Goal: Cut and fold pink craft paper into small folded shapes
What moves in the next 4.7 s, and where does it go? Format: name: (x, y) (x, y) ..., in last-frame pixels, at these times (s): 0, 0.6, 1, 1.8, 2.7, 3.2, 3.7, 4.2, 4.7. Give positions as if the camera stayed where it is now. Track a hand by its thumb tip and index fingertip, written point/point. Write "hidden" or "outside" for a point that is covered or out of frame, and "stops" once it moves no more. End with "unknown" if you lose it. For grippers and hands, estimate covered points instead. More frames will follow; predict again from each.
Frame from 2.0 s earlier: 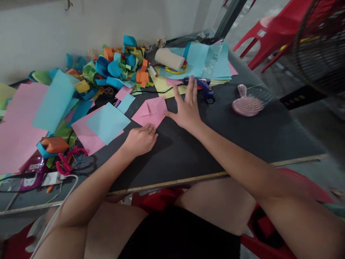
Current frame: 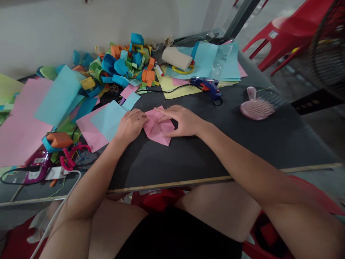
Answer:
small folded pink paper: (158, 126) (158, 125) (157, 126) (156, 124) (155, 118) stops
left hand: (145, 121)/(148, 121) (157, 140)/(151, 126) (157, 148)/(151, 126) (152, 141)/(151, 120) (151, 127)/(150, 122) (148, 125)/(151, 123) (148, 126)/(151, 121) (148, 128)/(152, 121) (147, 133)/(150, 127)
right hand: (162, 135)/(153, 108) (167, 144)/(154, 121) (166, 141)/(157, 127) (166, 141)/(158, 128) (159, 126)/(159, 129) (161, 126)/(160, 125) (156, 132)/(157, 135) (155, 123)/(157, 123) (156, 120)/(158, 123)

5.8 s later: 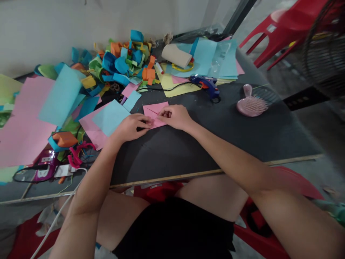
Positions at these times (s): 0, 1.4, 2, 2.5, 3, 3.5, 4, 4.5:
left hand: (147, 128)/(153, 129) (171, 143)/(157, 120) (168, 143)/(158, 121) (161, 141)/(156, 120) (169, 142)/(155, 119) (170, 140)/(158, 118) (153, 121)/(152, 120) (157, 132)/(161, 128)
right hand: (158, 117)/(160, 118) (157, 114)/(159, 115) (162, 140)/(154, 125) (160, 139)/(155, 123) (169, 137)/(163, 123) (178, 124)/(170, 117) (158, 117)/(154, 111) (159, 115)/(155, 110)

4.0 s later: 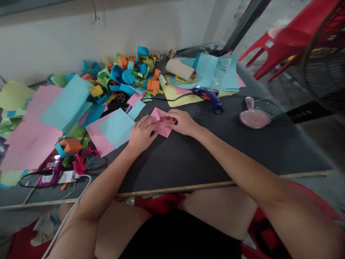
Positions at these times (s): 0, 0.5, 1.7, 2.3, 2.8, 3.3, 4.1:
left hand: (158, 130)/(157, 128) (161, 141)/(165, 137) (163, 140)/(168, 133) (162, 137)/(161, 131) (160, 137)/(159, 131) (154, 132)/(150, 125) (151, 128)/(147, 132)
right hand: (163, 125)/(159, 120) (163, 124)/(160, 119) (165, 123)/(159, 124) (162, 130)/(159, 125) (162, 134)/(159, 125) stops

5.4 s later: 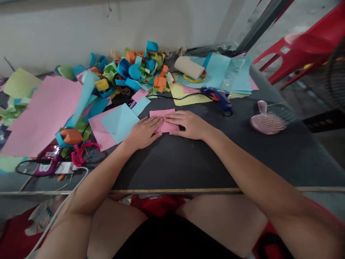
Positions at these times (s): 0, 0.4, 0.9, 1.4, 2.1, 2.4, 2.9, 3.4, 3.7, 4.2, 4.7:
small folded pink paper: (163, 121) (161, 117) (164, 122) (166, 124) (165, 126) (163, 122) (162, 131) (163, 132) (161, 124) (161, 121) (164, 128)
left hand: (161, 133)/(163, 119) (158, 127)/(162, 121) (155, 120)/(156, 116) (157, 122)/(158, 117) (161, 125)/(158, 121) (159, 121)/(156, 114) (165, 133)/(161, 138) (167, 141)/(166, 142) (167, 131)/(167, 130) (169, 126)/(169, 124) (172, 136)/(173, 133)
right hand: (170, 132)/(163, 119) (171, 124)/(163, 123) (168, 117)/(168, 115) (167, 124)/(168, 119) (166, 125)/(163, 116) (169, 116)/(166, 116) (166, 122)/(163, 123) (165, 122)/(165, 121) (174, 124)/(162, 120) (164, 123)/(165, 125) (172, 115)/(171, 118)

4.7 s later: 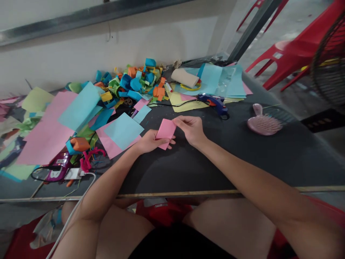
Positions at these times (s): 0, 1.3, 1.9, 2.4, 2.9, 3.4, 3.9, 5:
small folded pink paper: (165, 133) (164, 125) (161, 126) (161, 127) (161, 125) (162, 124) (164, 133) (168, 137)
left hand: (173, 140)/(174, 137) (164, 126)/(162, 128) (159, 120)/(160, 124) (160, 120)/(160, 122) (159, 120)/(160, 125) (162, 123)/(160, 128) (164, 126)/(162, 131) (167, 127)/(165, 127)
right hand: (172, 121)/(171, 123) (167, 124)/(170, 127) (164, 129)/(168, 132) (164, 129)/(168, 132) (163, 125)/(169, 130) (166, 124)/(168, 125) (167, 127)/(172, 130) (167, 125)/(169, 128)

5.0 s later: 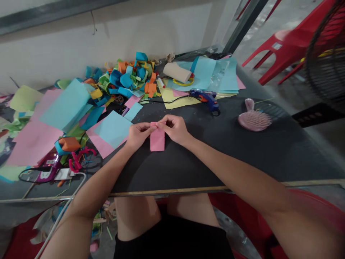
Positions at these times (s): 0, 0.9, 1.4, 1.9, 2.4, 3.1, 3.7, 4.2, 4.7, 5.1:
small folded pink paper: (157, 136) (154, 131) (156, 121) (153, 122) (155, 129) (153, 127) (153, 134) stops
left hand: (156, 126)/(155, 126) (156, 129)/(152, 136) (156, 128)/(153, 136) (150, 122)/(151, 127) (147, 125)/(151, 126) (156, 129)/(154, 130) (152, 127)/(148, 137) (152, 128)/(153, 133) (154, 132)/(155, 132) (153, 131)/(153, 131)

